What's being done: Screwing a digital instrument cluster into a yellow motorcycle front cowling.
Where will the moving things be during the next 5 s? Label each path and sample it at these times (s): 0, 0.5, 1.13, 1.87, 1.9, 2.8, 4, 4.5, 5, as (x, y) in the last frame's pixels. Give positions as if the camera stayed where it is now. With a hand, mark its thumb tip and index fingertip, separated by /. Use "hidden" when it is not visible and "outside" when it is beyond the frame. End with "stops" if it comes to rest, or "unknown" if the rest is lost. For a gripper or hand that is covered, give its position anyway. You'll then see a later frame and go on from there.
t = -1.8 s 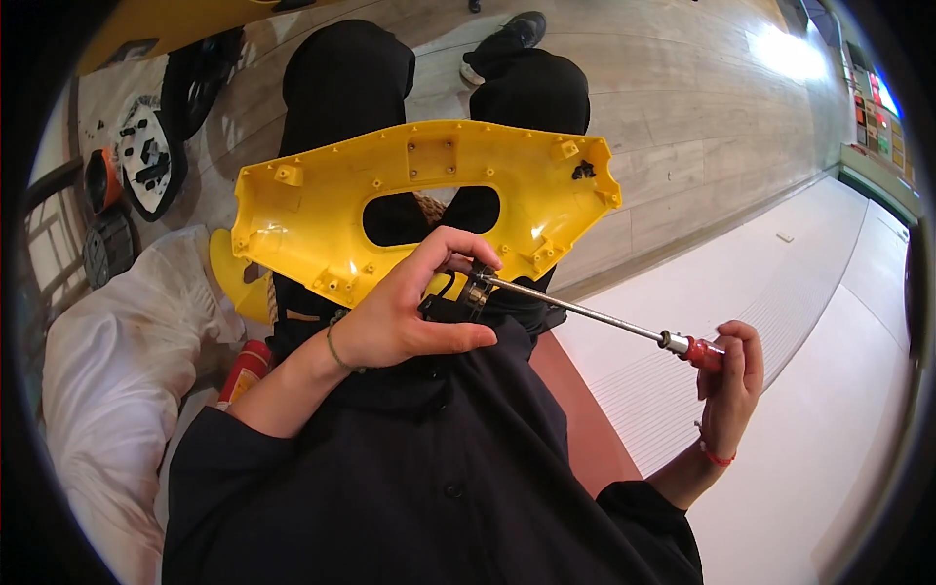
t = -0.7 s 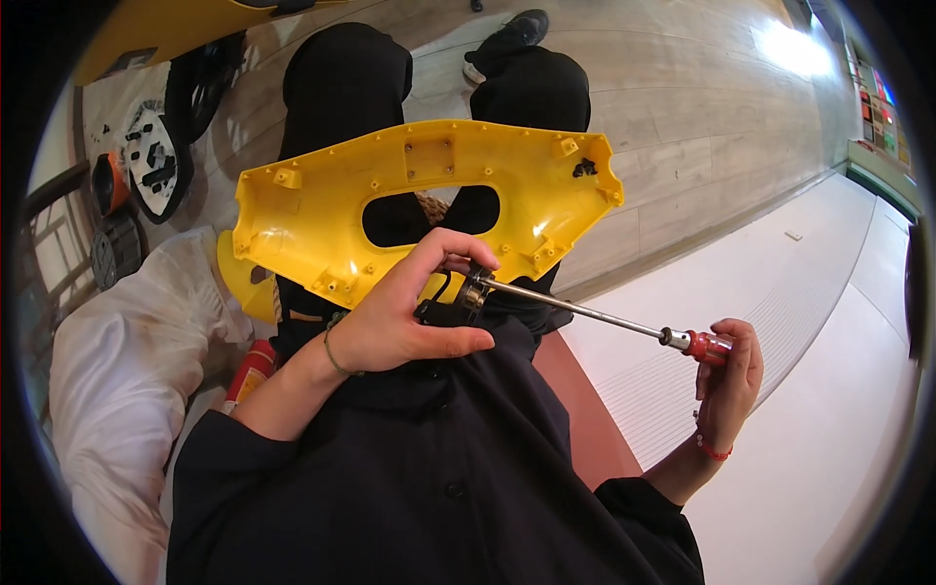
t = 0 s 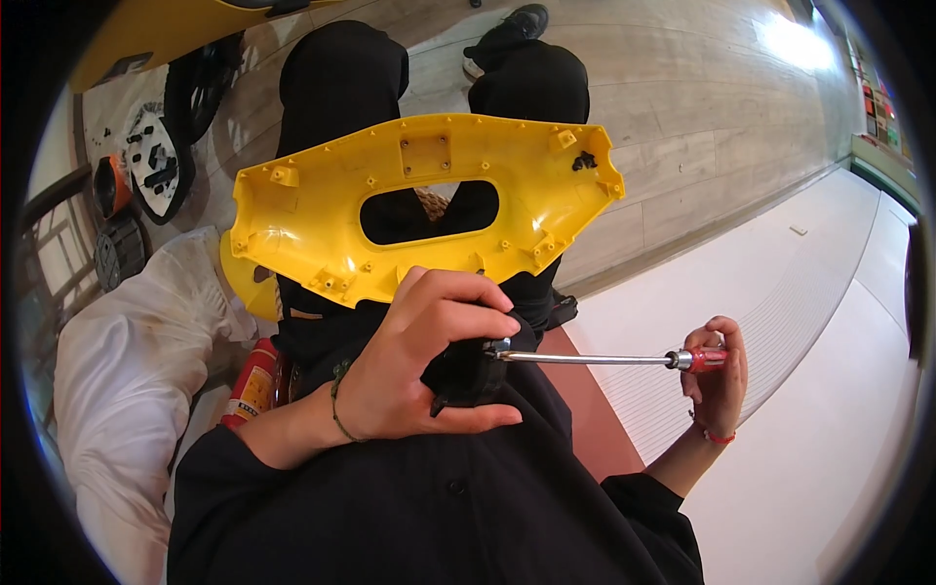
red-handled screwdriver: (643, 360) (618, 377) (614, 396) (614, 400) (611, 400) (643, 357) (602, 401) (598, 396) (570, 387)
black digital instrument cluster: (468, 373) (437, 398) (447, 420) (450, 429) (450, 429) (458, 413) (488, 335) (484, 333) (494, 366)
left hand: (505, 414)/(510, 328) (479, 447)/(476, 349) (478, 444)/(490, 375) (485, 440)/(488, 389) (488, 444)/(484, 389) (504, 438)/(489, 367) (563, 459)/(565, 358) (558, 441)/(562, 355) (529, 425)/(535, 366)
right hand: (733, 348)/(711, 325) (683, 379)/(685, 341) (705, 364)/(678, 348) (693, 381)/(682, 346) (685, 369)/(669, 345) (718, 337)/(699, 324) (558, 419)/(536, 383) (552, 408)/(536, 378) (530, 404)/(523, 378)

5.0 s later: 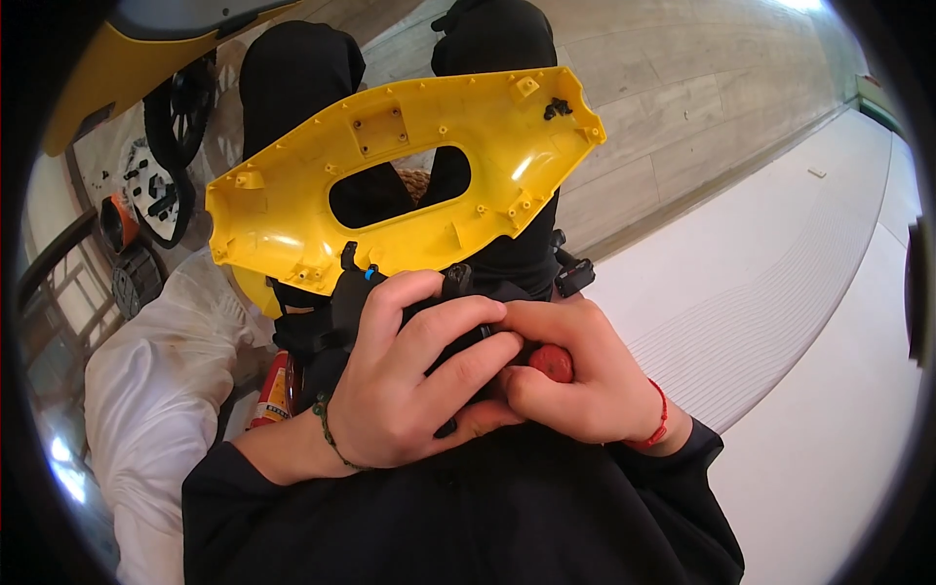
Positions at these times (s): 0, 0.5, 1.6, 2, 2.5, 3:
red-handled screwdriver: (550, 363) (532, 352) (542, 365) (500, 360) (507, 353) (604, 229)
black digital instrument cluster: (461, 344) (440, 370) (343, 335) (376, 342) (394, 334) (375, 332)
left hand: (510, 408)/(505, 341) (455, 382)/(483, 332) (265, 292)/(347, 242) (349, 316)/(415, 260) (388, 335)/(438, 271) (335, 286)/(404, 261)
right hand: (500, 385)/(496, 355) (479, 368)/(474, 345) (469, 369)/(470, 321) (430, 334)/(428, 313) (433, 345)/(444, 325) (546, 225)/(555, 214)

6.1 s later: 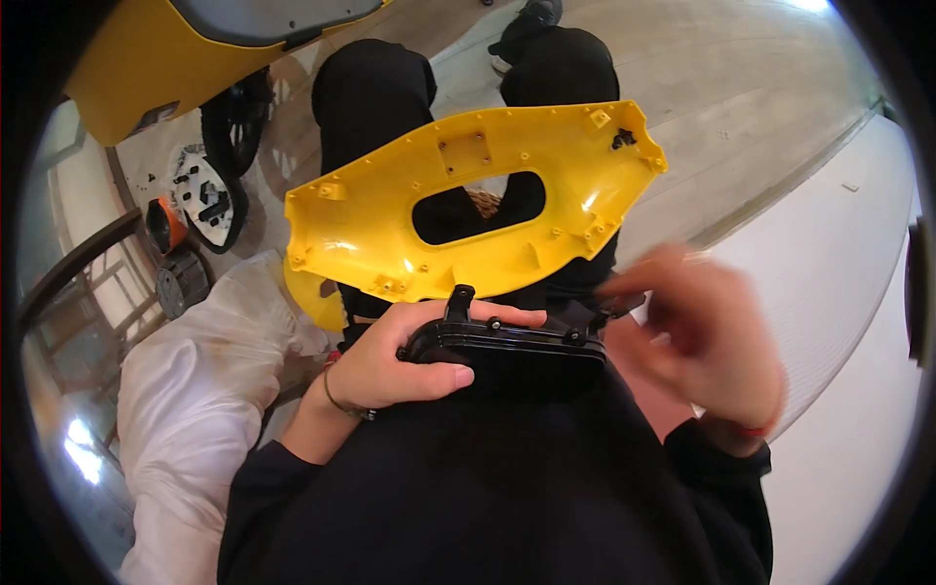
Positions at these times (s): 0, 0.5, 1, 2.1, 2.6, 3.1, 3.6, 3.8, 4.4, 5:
red-handled screwdriver: hidden (755, 352) (706, 373) (702, 369) (702, 386) (670, 345) (669, 331) (655, 307) (655, 307) (639, 284)
black digital instrument cluster: (505, 355) (484, 278) (507, 287) (515, 296) (476, 274) (435, 256) (438, 259) (426, 256) (423, 251) (409, 247)
left hand: (476, 382)/(528, 316) (464, 354)/(472, 231) (485, 353)/(492, 239) (492, 350)/(511, 251) (469, 337)/(469, 230) (424, 296)/(425, 206) (429, 299)/(425, 210) (417, 298)/(411, 212) (410, 292)/(408, 206) (399, 284)/(394, 207)

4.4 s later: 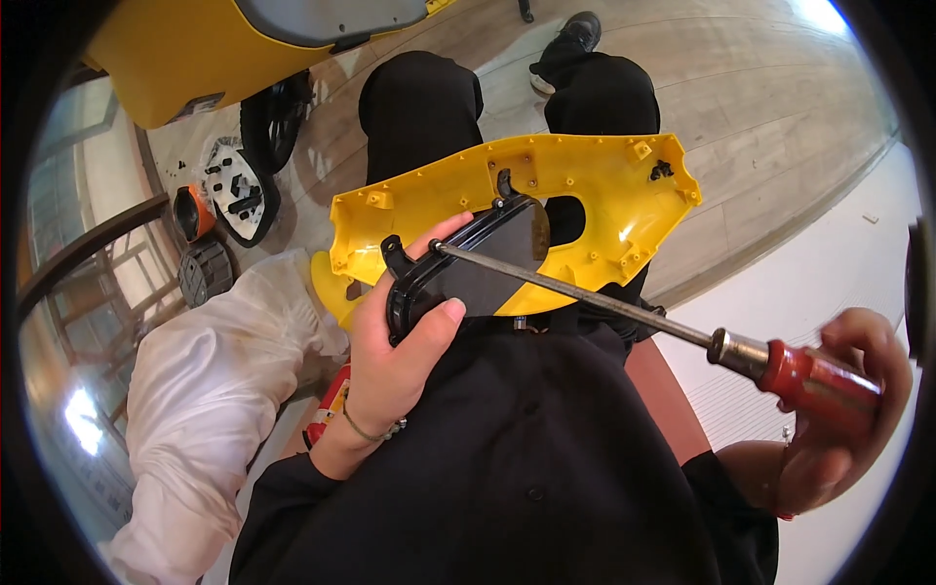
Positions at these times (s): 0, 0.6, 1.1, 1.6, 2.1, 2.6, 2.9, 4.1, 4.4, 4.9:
red-handled screwdriver: (680, 332) (667, 310) (668, 301) (664, 299) (704, 327) (691, 339) (684, 330) (529, 318) (489, 324) (565, 328)
black digital instrument cluster: (471, 269) (457, 264) (470, 272) (484, 280) (497, 288) (491, 281) (486, 278) (308, 288) (276, 283) (329, 283)
right hand: (830, 426)/(868, 330) (819, 394)/(857, 293) (831, 403)/(862, 251) (800, 343)/(845, 263) (855, 429)/(825, 326) (839, 473)/(847, 269) (814, 424)/(849, 270) (731, 362)/(720, 288) (650, 372)/(683, 291) (768, 402)/(761, 287)

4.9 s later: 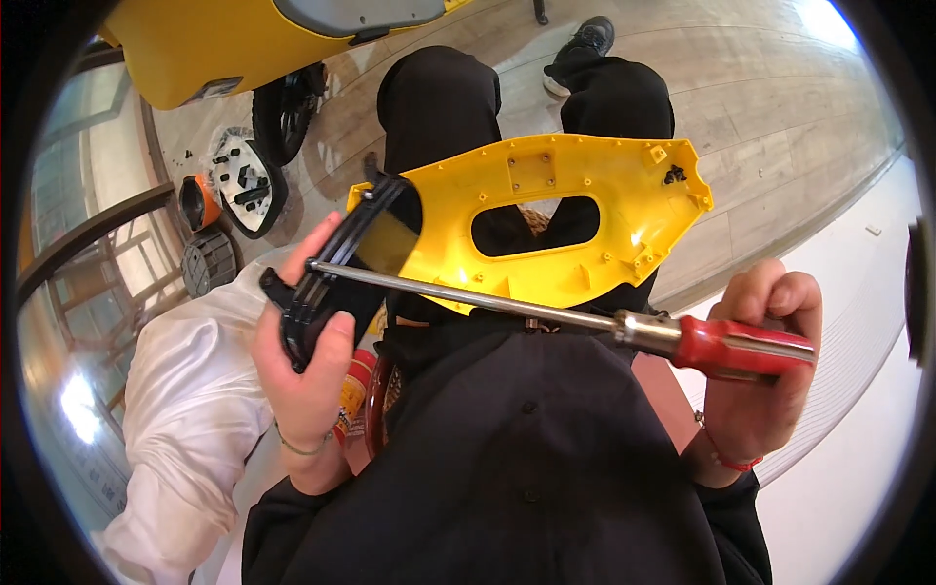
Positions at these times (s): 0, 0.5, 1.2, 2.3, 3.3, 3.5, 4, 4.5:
red-handled screwdriver: (592, 320) (709, 354) (816, 377) (628, 323) (637, 323) (626, 328) (682, 278) (685, 186)
black digital instrument cluster: (351, 271) (551, 308) (570, 314) (573, 360) (578, 364) (579, 366) (578, 339) (559, 324)
left hand: (342, 319)/(326, 231) (534, 341)/(551, 266) (564, 354)/(573, 280) (581, 381)/(597, 316) (584, 385)/(603, 318) (584, 384)/(599, 326) (576, 372)/(589, 314) (529, 349)/(542, 285)
right hand: (784, 391)/(774, 287) (824, 413)/(783, 392) (747, 370)/(768, 349) (608, 344)/(615, 318) (612, 347)/(618, 326) (610, 354)/(617, 329) (657, 292)/(663, 285) (680, 198)/(688, 197)

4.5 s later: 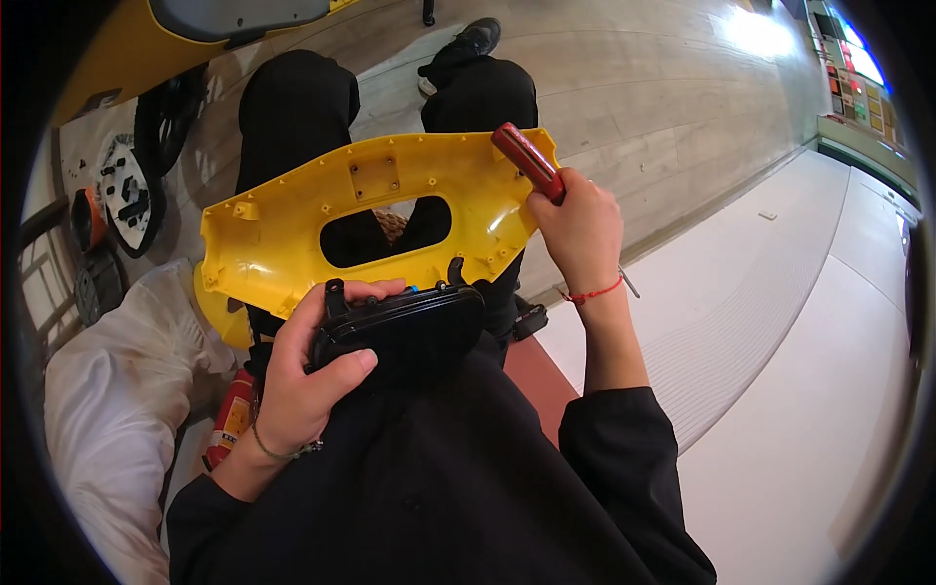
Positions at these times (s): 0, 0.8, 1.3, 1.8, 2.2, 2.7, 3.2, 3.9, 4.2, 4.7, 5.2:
red-handled screwdriver: (547, 181) (737, 326) (665, 373) (654, 356) (649, 367) (634, 336) (621, 298) (621, 284) (611, 284) (608, 271) (606, 258)
black digital instrument cluster: (401, 333) (392, 310) (377, 304) (378, 310) (376, 308) (365, 296) (349, 281) (354, 286) (348, 279) stops
left hand: (372, 362)/(382, 294) (341, 338)/(374, 260) (318, 349)/(345, 251) (317, 351)/(348, 253) (319, 350)/(348, 252) (326, 342)/(344, 248) (320, 325)/(329, 236) (331, 326)/(335, 240) stops
right hand: (541, 194)/(551, 193) (838, 396)/(798, 322) (759, 476)/(730, 382) (751, 461)/(715, 364) (714, 479)/(717, 372) (776, 530)/(794, 346) (787, 412)/(822, 323) (795, 359)/(804, 296) (765, 362)/(786, 300) (766, 322)/(771, 276) (748, 299)/(766, 258)

